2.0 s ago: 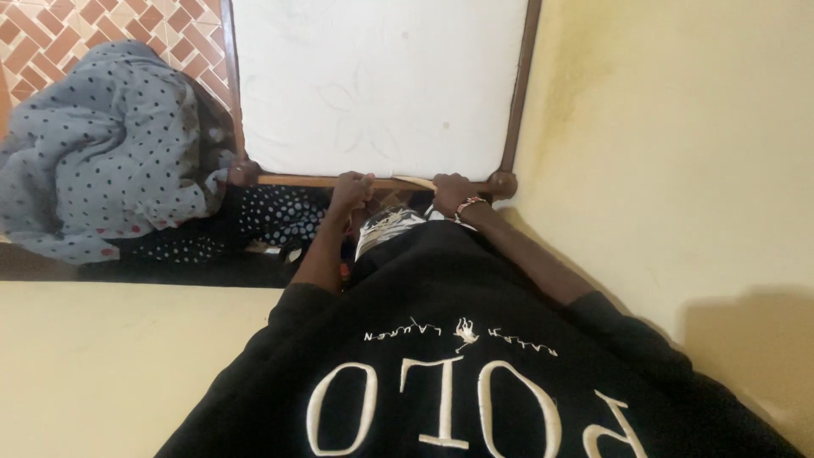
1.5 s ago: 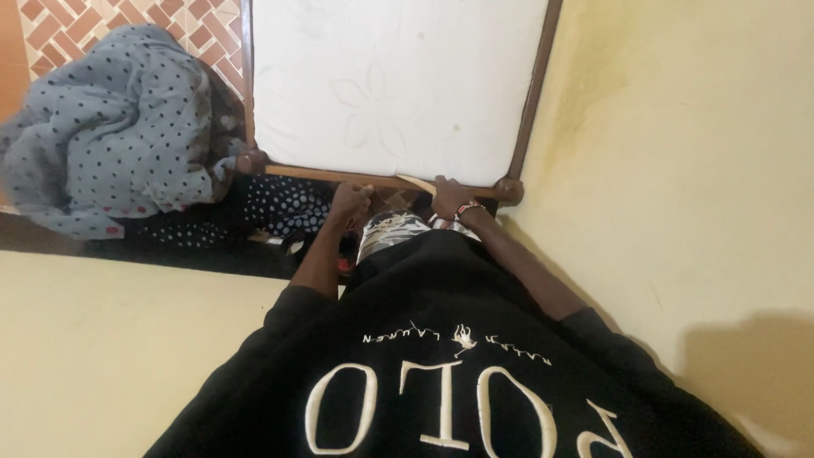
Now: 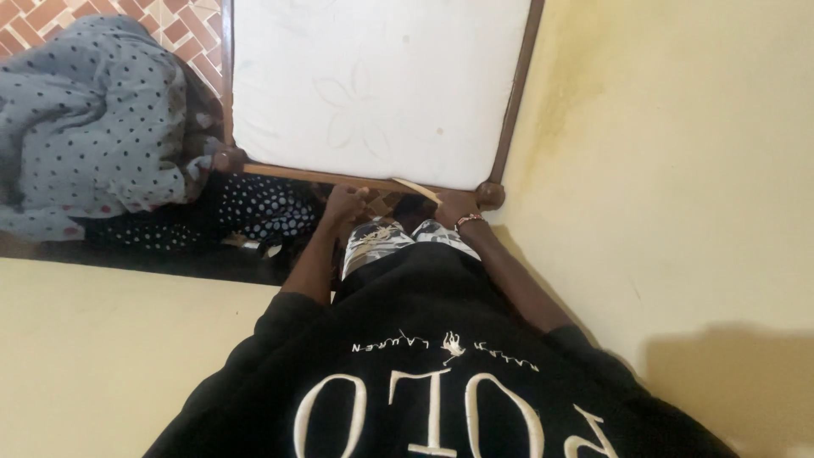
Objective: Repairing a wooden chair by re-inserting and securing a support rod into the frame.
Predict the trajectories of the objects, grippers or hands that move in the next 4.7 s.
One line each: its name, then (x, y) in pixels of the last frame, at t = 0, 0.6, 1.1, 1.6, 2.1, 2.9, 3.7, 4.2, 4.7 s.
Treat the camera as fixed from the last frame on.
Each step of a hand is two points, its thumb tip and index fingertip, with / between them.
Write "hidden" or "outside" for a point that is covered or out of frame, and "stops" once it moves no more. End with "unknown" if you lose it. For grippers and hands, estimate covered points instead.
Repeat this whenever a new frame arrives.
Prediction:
flat pale wooden stick: (418, 188) (433, 190) (434, 186) (438, 185) (451, 186) (456, 184) (465, 188) (478, 199) (442, 176)
left hand: (368, 187)/(363, 201) (368, 185)/(364, 195) (369, 178)/(364, 192) (368, 181)/(365, 189) (368, 180)/(365, 191) (373, 178)/(371, 189) (384, 173)/(377, 180) (377, 176)/(373, 188) (431, 193)/(422, 161)
right hand: (440, 206)/(437, 199) (458, 205)/(452, 196) (458, 206)/(454, 197) (461, 199)/(458, 197) (473, 206)/(472, 204) (479, 196)/(481, 195) (488, 203)/(485, 198) (501, 213)/(498, 208) (461, 197)/(459, 189)

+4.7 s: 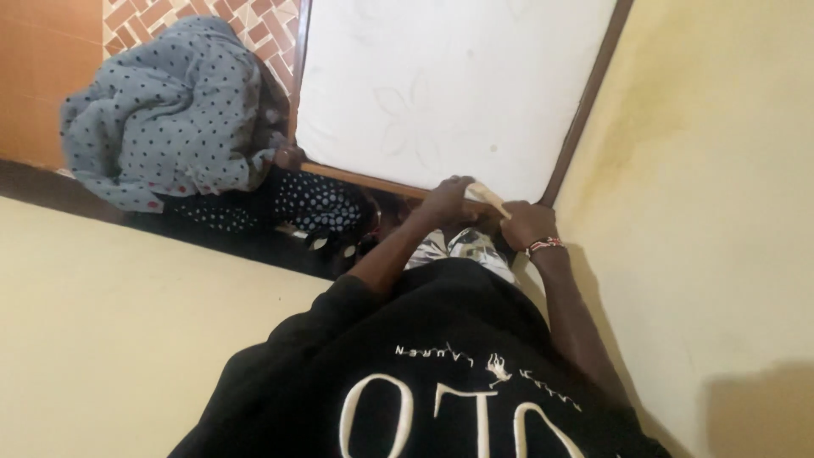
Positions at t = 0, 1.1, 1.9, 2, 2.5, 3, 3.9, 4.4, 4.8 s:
flat pale wooden stick: (488, 197) (345, 177) (352, 169) (353, 169) (369, 172) (369, 177) (377, 175) (371, 174) (388, 182)
left hand: (475, 213)/(471, 180) (384, 208)/(380, 202) (372, 198)/(372, 187) (372, 198)/(370, 183) (366, 186)/(365, 182) (361, 180)/(352, 173) (376, 187)/(366, 194) (396, 187)/(396, 185) (411, 203)/(408, 188)
right hand: (505, 220)/(504, 212) (380, 200)/(375, 194) (363, 194)/(363, 180) (364, 191)/(363, 175) (378, 193)/(379, 191) (385, 202)/(384, 194) (398, 206)/(391, 186) (384, 216)/(385, 189) (393, 206)/(395, 193)

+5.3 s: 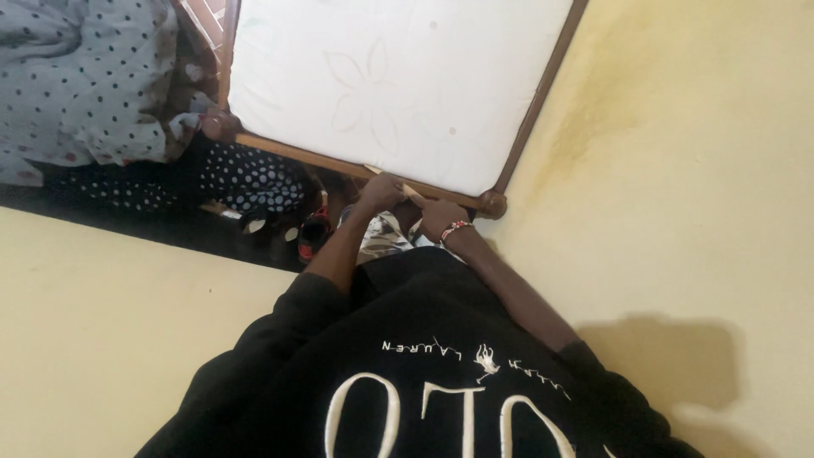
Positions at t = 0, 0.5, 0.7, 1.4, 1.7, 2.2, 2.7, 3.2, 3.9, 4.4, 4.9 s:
flat pale wooden stick: (401, 186) (415, 189) (424, 188) (457, 192) (454, 187) (455, 196) (461, 173) (457, 180) (452, 187) (436, 183) (432, 181)
left hand: (406, 195)/(400, 191) (402, 185)/(396, 185) (402, 182)/(394, 183) (386, 169)/(379, 167) (380, 163)/(369, 156) (357, 149)/(345, 138) (374, 143)/(362, 137) (362, 165)/(343, 168) (352, 169)/(340, 171) (357, 173)/(346, 178) (355, 177)/(342, 182)
right hand: (421, 218)/(409, 193) (431, 216)/(429, 204) (443, 204)/(438, 200) (464, 218)/(461, 211) (462, 212)/(466, 214) (450, 207)/(451, 208) (451, 208)/(456, 204) (453, 200)/(457, 201) (449, 214)/(451, 212) (434, 206)/(436, 207) (425, 212)/(433, 208)

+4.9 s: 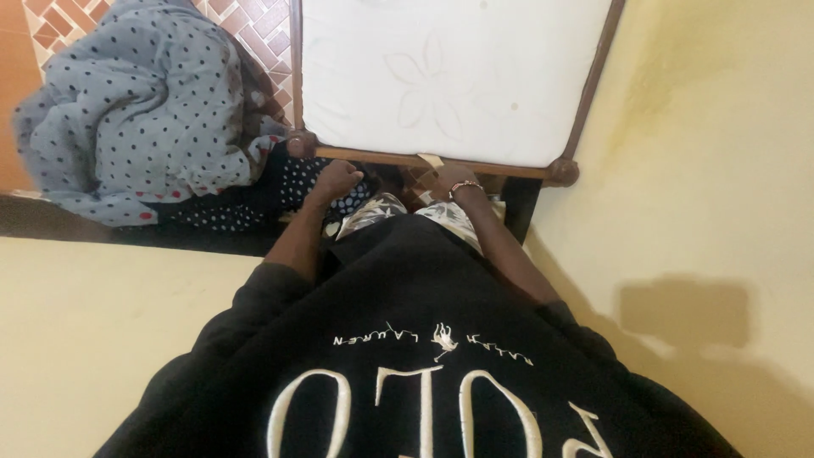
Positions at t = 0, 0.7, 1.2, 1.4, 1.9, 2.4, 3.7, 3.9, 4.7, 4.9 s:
flat pale wooden stick: (431, 160) (421, 160) (422, 161) (420, 161) (411, 165) (421, 166) (403, 164) (402, 171) (423, 167) (427, 161)
left hand: (358, 175)/(348, 182) (363, 162)/(356, 173) (347, 174)/(337, 183) (353, 170)/(347, 175) (371, 170)/(365, 175) (351, 175)/(343, 184) (382, 187)/(380, 193) (385, 186)/(385, 188) (394, 179)/(389, 183) (393, 175)/(394, 180)
right hand: (430, 194)/(440, 187) (421, 191)/(428, 188) (425, 192)/(432, 190) (424, 190)/(432, 187) (409, 192)/(419, 189) (440, 193)/(440, 180) (429, 185)/(425, 176) (429, 188)/(421, 179) (455, 186)/(449, 177) (458, 180)/(460, 177)

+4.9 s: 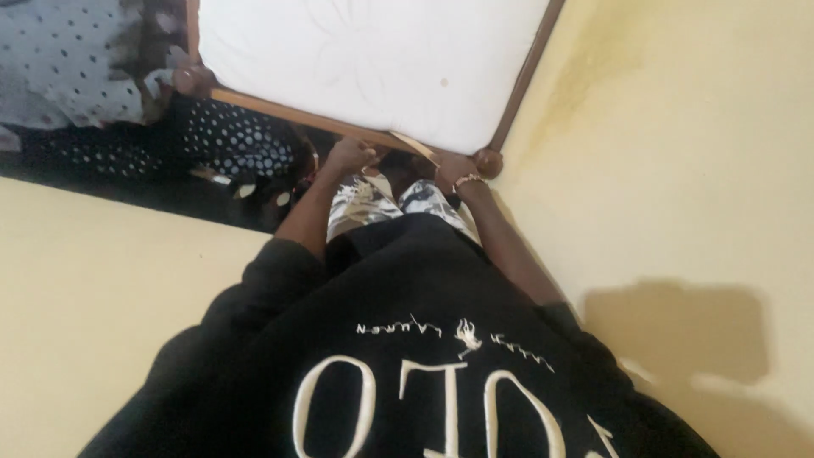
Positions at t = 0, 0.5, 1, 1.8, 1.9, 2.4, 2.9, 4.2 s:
flat pale wooden stick: (416, 146) (418, 152) (434, 155) (467, 160) (472, 164) (483, 171) (454, 156) (397, 139)
left hand: (375, 152)/(374, 158) (389, 160)/(378, 163) (397, 160)/(385, 163) (389, 148)/(379, 155) (394, 149)/(384, 158) (394, 154)/(383, 159) (446, 188)/(450, 172) (417, 180)/(426, 164)
right hand: (443, 172)/(444, 170) (442, 169)/(439, 162) (456, 181)/(449, 170) (493, 187)/(482, 175) (497, 188)/(488, 178) (510, 192)/(502, 183) (465, 182)/(475, 184) (409, 181)/(404, 161)

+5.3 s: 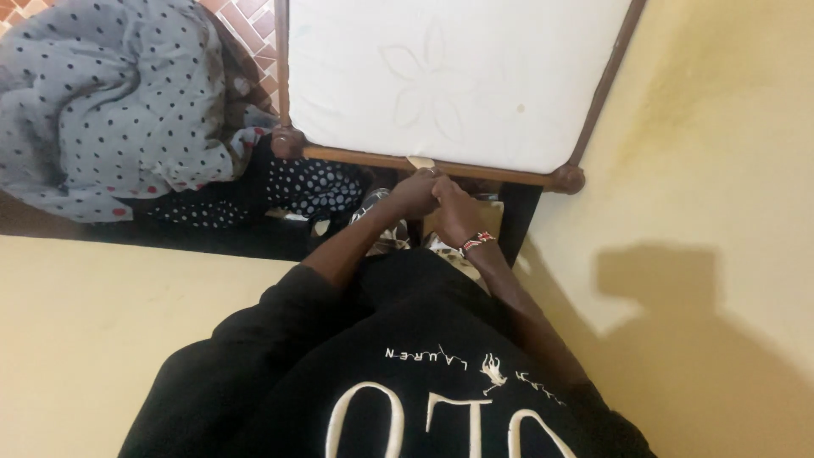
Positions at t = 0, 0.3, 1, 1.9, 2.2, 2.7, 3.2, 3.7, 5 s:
flat pale wooden stick: (422, 164) (408, 166) (389, 164) (362, 153) (368, 165) (378, 161) (393, 164) (400, 164) (442, 176)
left hand: (443, 199)/(450, 187) (424, 201)/(432, 184) (404, 196)/(408, 181) (389, 183)/(390, 174) (388, 185)/(388, 175) (392, 181)/(394, 173) (411, 184)/(407, 178) (412, 187)/(406, 178) (442, 203)/(437, 184)
right hand: (441, 210)/(441, 192) (429, 198)/(428, 189) (396, 208)/(398, 185) (386, 194)/(382, 177) (395, 197)/(388, 187) (394, 194)/(396, 186) (411, 196)/(414, 192) (417, 197)/(423, 195) (456, 221)/(462, 215)

